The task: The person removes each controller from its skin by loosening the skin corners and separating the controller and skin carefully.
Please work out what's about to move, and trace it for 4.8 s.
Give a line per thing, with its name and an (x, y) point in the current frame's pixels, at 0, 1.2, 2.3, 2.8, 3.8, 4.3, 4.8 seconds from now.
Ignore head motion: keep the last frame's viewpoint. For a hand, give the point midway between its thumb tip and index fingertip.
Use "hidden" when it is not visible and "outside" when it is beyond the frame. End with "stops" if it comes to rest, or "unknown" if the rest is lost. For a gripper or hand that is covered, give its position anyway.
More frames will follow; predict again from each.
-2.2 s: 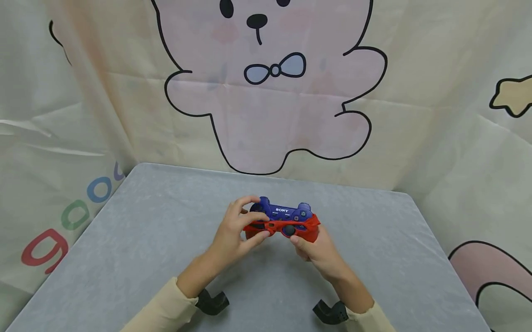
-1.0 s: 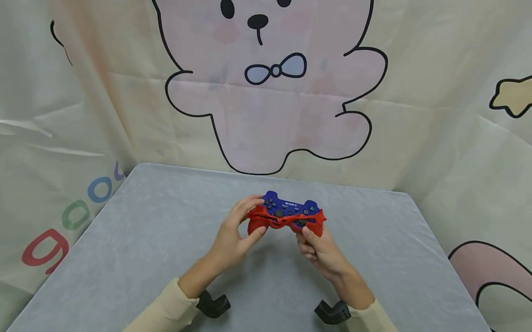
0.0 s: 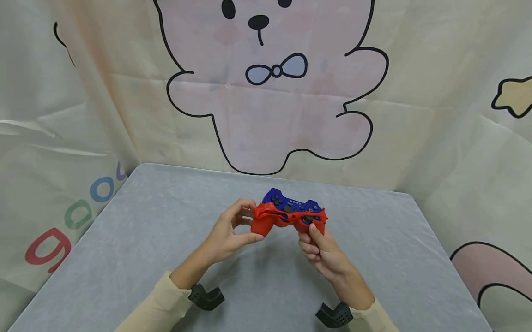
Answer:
blue game controller: (290, 209) (301, 201) (296, 205) (300, 202) (292, 210) stops
red silicone controller skin: (288, 219) (297, 210) (294, 218) (297, 215) (289, 227) stops
left hand: (265, 224) (272, 227) (266, 230) (270, 235) (263, 216) (268, 226) (266, 225)
right hand: (309, 224) (316, 215) (310, 218) (320, 217) (314, 224) stops

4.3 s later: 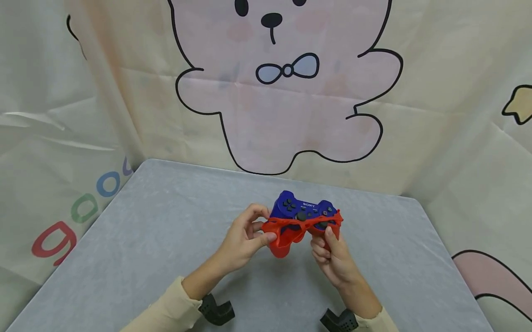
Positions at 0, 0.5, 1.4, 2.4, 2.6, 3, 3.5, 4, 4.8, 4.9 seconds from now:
blue game controller: (305, 211) (302, 211) (298, 211) (308, 206) (312, 202) (304, 206) (295, 215) (294, 218) (283, 211) (284, 212)
red silicone controller skin: (300, 228) (297, 228) (296, 225) (303, 220) (314, 231) (312, 228) (306, 233) (308, 235) (298, 229) (299, 230)
right hand: (325, 226) (323, 226) (320, 227) (328, 221) (328, 221) (322, 226) (315, 230) (316, 232) (329, 210) (327, 212)

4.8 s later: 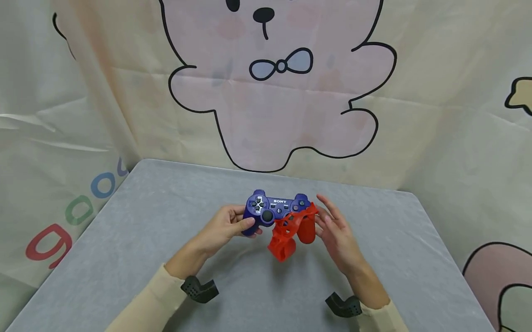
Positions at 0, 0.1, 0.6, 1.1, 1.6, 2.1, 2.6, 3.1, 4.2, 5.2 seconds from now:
red silicone controller skin: (293, 226) (295, 227) (294, 229) (291, 229) (286, 220) (289, 218) (289, 218) (288, 215) (293, 230) (295, 232)
left hand: (262, 218) (263, 219) (264, 219) (264, 212) (260, 209) (260, 205) (258, 205) (257, 205) (266, 213) (266, 212)
right hand: (324, 207) (323, 209) (319, 216) (318, 220) (314, 217) (303, 223) (302, 231) (304, 236) (325, 218) (325, 220)

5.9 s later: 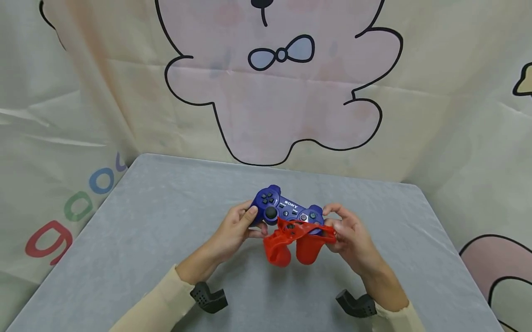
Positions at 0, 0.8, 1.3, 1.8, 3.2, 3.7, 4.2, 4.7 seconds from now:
blue game controller: (288, 211) (294, 213) (290, 214) (292, 217) (277, 202) (280, 200) (290, 212) (268, 189)
red silicone controller skin: (296, 236) (304, 236) (298, 237) (297, 239) (282, 236) (290, 235) (298, 234) (281, 196)
left hand: (269, 208) (276, 214) (273, 213) (275, 216) (259, 201) (262, 204) (271, 212) (253, 198)
right hand: (331, 225) (334, 221) (306, 234) (311, 234) (300, 243) (308, 229) (328, 216) (310, 212)

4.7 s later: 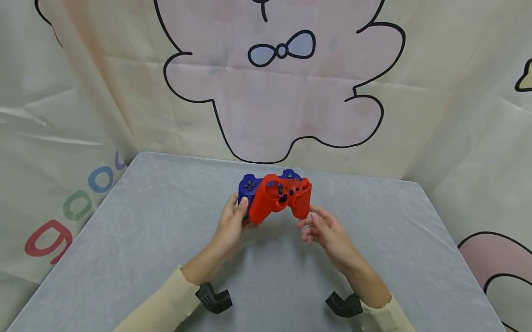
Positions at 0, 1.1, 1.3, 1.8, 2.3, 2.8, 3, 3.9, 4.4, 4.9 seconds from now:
blue game controller: (269, 187) (213, 156) (201, 149) (220, 159) (238, 165) (263, 179) (271, 183) (272, 193) stops
red silicone controller skin: (282, 195) (283, 208) (286, 217) (312, 217) (318, 224) (317, 229) (320, 229) (316, 232) (318, 229) (295, 214)
right hand: (312, 210) (299, 239) (306, 241) (323, 224) (334, 237) (334, 245) (334, 244) (332, 248) (332, 245) (325, 232)

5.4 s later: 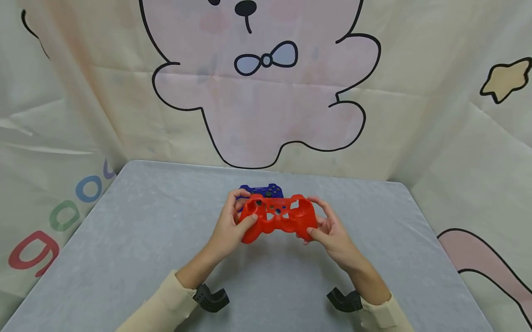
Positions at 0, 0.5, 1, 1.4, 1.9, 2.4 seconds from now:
red silicone controller skin: (278, 216) (273, 216) (270, 220) (266, 222) (269, 211) hidden
left hand: (257, 206) (253, 203) (248, 202) (242, 203) (249, 200) unknown
right hand: (310, 214) (304, 217) (303, 218) (299, 219) (304, 214) unknown

